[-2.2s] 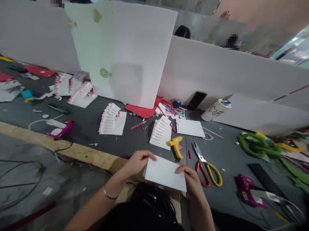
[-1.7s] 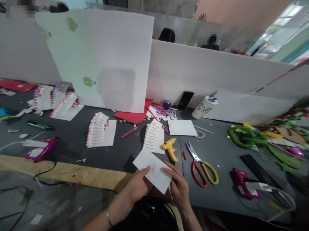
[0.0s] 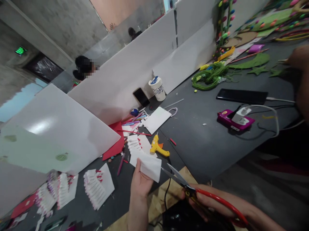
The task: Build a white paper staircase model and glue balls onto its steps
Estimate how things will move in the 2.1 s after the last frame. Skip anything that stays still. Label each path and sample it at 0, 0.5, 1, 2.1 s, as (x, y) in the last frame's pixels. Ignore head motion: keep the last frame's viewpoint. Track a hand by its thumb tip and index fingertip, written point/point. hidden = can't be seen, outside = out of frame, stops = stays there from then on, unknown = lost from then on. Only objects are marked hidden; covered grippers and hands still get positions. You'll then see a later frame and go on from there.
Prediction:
folded white paper: (147, 166) (148, 167) (157, 169) (151, 164)
left hand: (141, 159)/(146, 153) (142, 159)/(146, 154) (147, 161)/(152, 155) (155, 170)/(153, 162)

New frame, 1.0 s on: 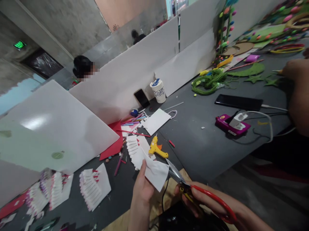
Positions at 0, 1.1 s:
folded white paper: (155, 171) (150, 165)
left hand: (146, 161)/(150, 156) (154, 170)/(152, 163)

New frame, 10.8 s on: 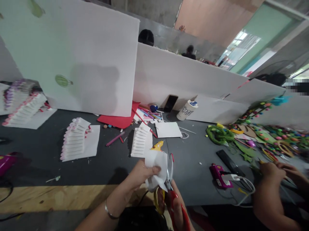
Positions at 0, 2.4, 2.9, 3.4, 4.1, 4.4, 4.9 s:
red and yellow scissors: (170, 192) (174, 191) (181, 188) (188, 182) (208, 182) (213, 182) (207, 165)
folded white paper: (156, 169) (160, 167) (156, 166) (157, 162) (178, 168) (185, 177) (158, 172)
left hand: (163, 170)/(162, 165) (168, 166)/(163, 163) (158, 156)/(155, 150) (153, 152)/(152, 148) (163, 158)/(164, 156) (174, 165)/(174, 164) (150, 167)/(150, 162)
right hand: (179, 198)/(159, 183) (177, 195)/(166, 188) (184, 199)/(170, 182) (177, 177)/(179, 167) (197, 176)/(197, 169) (201, 177)/(203, 170) (201, 161)/(203, 158)

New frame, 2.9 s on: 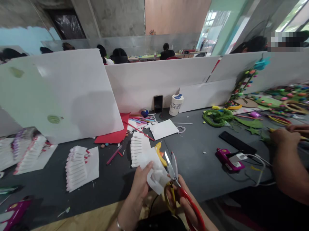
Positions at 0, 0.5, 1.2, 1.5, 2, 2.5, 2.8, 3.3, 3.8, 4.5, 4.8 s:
red and yellow scissors: (178, 188) (191, 178) (212, 173) (218, 171) (209, 154) (193, 199) (191, 201) (188, 192) (203, 213) outside (213, 230)
folded white paper: (155, 172) (156, 167) (179, 167) (188, 174) (159, 177) (163, 209) (158, 208) (158, 201) (163, 223) outside outside
white paper rectangle: hidden hidden hidden hidden (185, 157) (188, 165) stops
left hand: (154, 161)/(152, 156) (149, 159)/(149, 154) (162, 161)/(163, 158) (174, 165)/(174, 164) (148, 175)/(149, 169) (144, 197)/(143, 196) (140, 202)/(140, 202) (145, 206)/(144, 202) (144, 212)/(144, 211) outside outside
right hand: (180, 199)/(169, 184) (178, 176)/(180, 165) (199, 169)/(199, 162) (204, 170)/(206, 161) (202, 152)/(204, 149) (184, 203)/(177, 186) (177, 204)/(173, 181) (174, 197)/(173, 180) (188, 221)/(185, 201) outside/(191, 210) (211, 224)/(189, 206)

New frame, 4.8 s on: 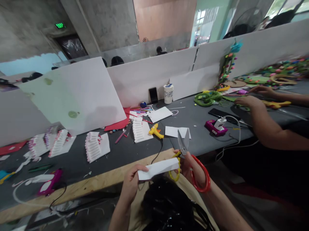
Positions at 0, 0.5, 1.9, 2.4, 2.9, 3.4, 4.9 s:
red and yellow scissors: (188, 159) (186, 161) (180, 161) (181, 161) (185, 158) (187, 160) (182, 150)
folded white paper: (159, 169) (160, 173) (159, 177) (160, 174) (162, 174) (165, 176) (163, 172)
left hand: (143, 171)/(146, 173) (142, 174)/(148, 175) (161, 166)/(161, 172) (161, 164)/(160, 171) (160, 176)/(158, 181) (160, 176)/(159, 178) (168, 184)/(169, 189)
right hand: (185, 153)/(174, 153) (178, 160)/(173, 156) (169, 166)/(168, 155) (169, 166)/(169, 155) (173, 158)/(173, 150) (174, 159)/(175, 151) (169, 153)/(171, 142)

